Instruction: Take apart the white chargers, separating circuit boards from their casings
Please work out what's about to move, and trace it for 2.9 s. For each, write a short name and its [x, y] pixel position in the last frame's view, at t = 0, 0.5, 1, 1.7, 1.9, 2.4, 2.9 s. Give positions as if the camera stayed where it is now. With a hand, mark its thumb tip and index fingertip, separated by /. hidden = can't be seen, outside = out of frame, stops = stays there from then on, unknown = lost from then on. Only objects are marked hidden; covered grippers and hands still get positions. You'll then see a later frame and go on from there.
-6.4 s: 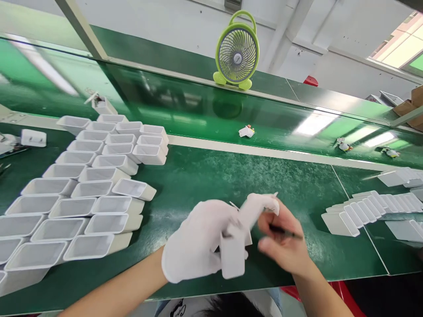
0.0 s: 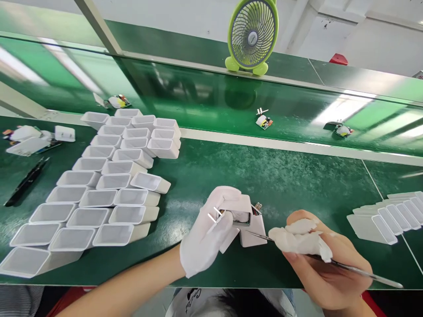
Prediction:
metal tweezers: [327, 261] [314, 249] [314, 249] [313, 247] [317, 251] hidden hidden
white charger with plug cap: [236, 214] [235, 216] [235, 217] [233, 214] [235, 216] [239, 199] [264, 117]
circuit board with plug cap: [264, 122] [264, 122] [264, 122] [264, 122] [264, 122] [264, 122] [209, 107]
left hand: [231, 209]/[243, 201] [229, 212]/[242, 204] [230, 212]/[244, 206] [231, 207]/[245, 205] [232, 207]/[243, 205] [232, 189]/[237, 189] [226, 116]/[215, 106]
right hand: [285, 238]/[308, 270] [279, 241]/[291, 253] [279, 241]/[291, 256] [281, 236]/[292, 254] [274, 232]/[292, 256] [243, 219]/[252, 215] [260, 124]/[266, 121]

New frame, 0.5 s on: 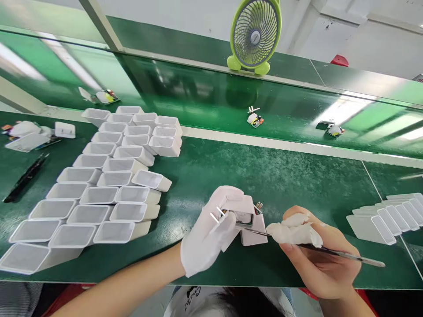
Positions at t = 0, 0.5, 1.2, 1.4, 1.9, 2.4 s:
white charger with plug cap: [238, 214] [239, 215] [237, 213] [238, 214] [242, 198] [266, 116]
circuit board with plug cap: [255, 120] [255, 120] [255, 120] [255, 120] [255, 120] [211, 105]
left hand: [233, 210]/[245, 202] [234, 210]/[246, 205] [235, 206]/[248, 204] [236, 205]/[246, 203] [236, 187]/[240, 188] [228, 115]/[217, 105]
right hand: [281, 240]/[294, 252] [282, 239]/[295, 254] [283, 235]/[296, 253] [277, 231]/[294, 255] [245, 218]/[254, 213] [263, 123]/[268, 120]

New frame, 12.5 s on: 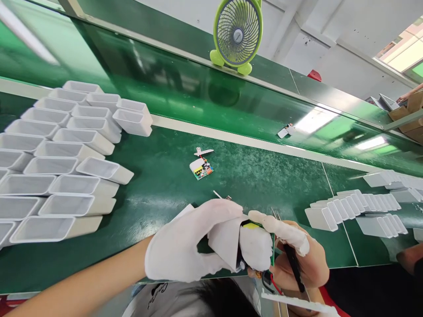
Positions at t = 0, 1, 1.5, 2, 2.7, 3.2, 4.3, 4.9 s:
metal tweezers: [291, 257] [287, 261] [285, 264] [266, 216] [280, 249] [257, 238] hidden hidden
circuit board with plug cap: [256, 247] [244, 244] [239, 243] hidden hidden hidden hidden hidden
white charger casing: [226, 242] [224, 240] [230, 247] [217, 220] [197, 193] [200, 192] [185, 175] [184, 188]
white charger casing: [104, 171] [104, 171] [104, 171] [104, 171] [104, 171] [104, 171] [104, 171] [111, 160]
circuit board with plug cap: [287, 130] [287, 130] [287, 130] [287, 130] [287, 130] [287, 130] [221, 106] [229, 113]
left hand: [226, 256]/[241, 211] [230, 259]/[241, 209] [236, 268]/[247, 214] [231, 217]/[222, 193] [222, 195]/[214, 188] [221, 198]/[213, 190] [204, 184]/[189, 174] [124, 173]/[122, 165]

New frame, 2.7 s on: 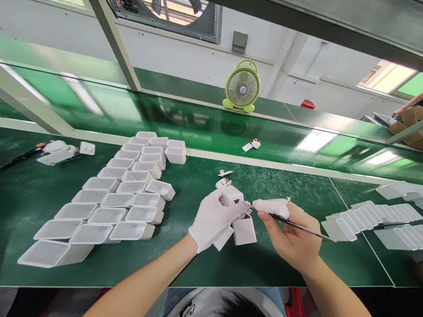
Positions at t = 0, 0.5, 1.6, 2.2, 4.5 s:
metal tweezers: [294, 225] [279, 223] hidden hidden hidden
white charger casing: [233, 199] [233, 199] [216, 190] [217, 198] [217, 198]
white charger casing: [160, 189] [160, 189] [160, 189] [165, 182] [245, 227]
circuit board with plug cap: [254, 144] [254, 144] [233, 138] [240, 142] [269, 229]
left hand: [247, 203]/[239, 200] [245, 207]/[238, 201] [228, 199]/[215, 191] [172, 191]/[169, 186] [254, 233]/[252, 206]
right hand: [261, 211]/[255, 211] [254, 209]/[249, 216] [230, 142]/[232, 137] [240, 146]/[240, 138] [270, 244]/[279, 231]

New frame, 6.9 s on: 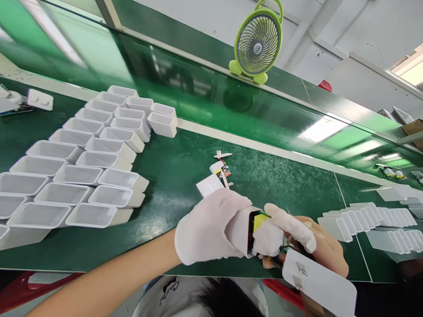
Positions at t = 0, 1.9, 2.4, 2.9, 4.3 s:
metal tweezers: hidden [306, 264] [283, 192] [302, 228] [304, 272]
white charger casing: [242, 231] [251, 241] [235, 205] hidden [233, 192]
left hand: [245, 234]/[254, 207] [251, 233]/[265, 231] [249, 213]/[239, 184] unknown
right hand: [289, 239]/[285, 250] [255, 267]/[272, 198] [278, 181]/[269, 191] [287, 212]/[267, 207] [261, 222]/[255, 231]

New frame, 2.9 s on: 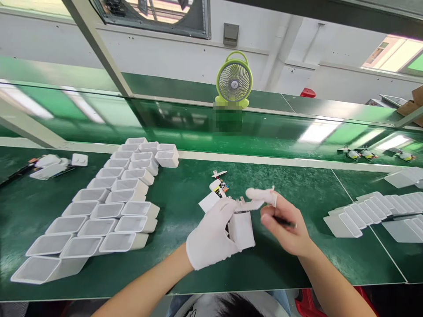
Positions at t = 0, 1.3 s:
metal tweezers: [281, 220] [279, 253]
right hand: [265, 209]/[253, 209] [246, 221]/[238, 227]

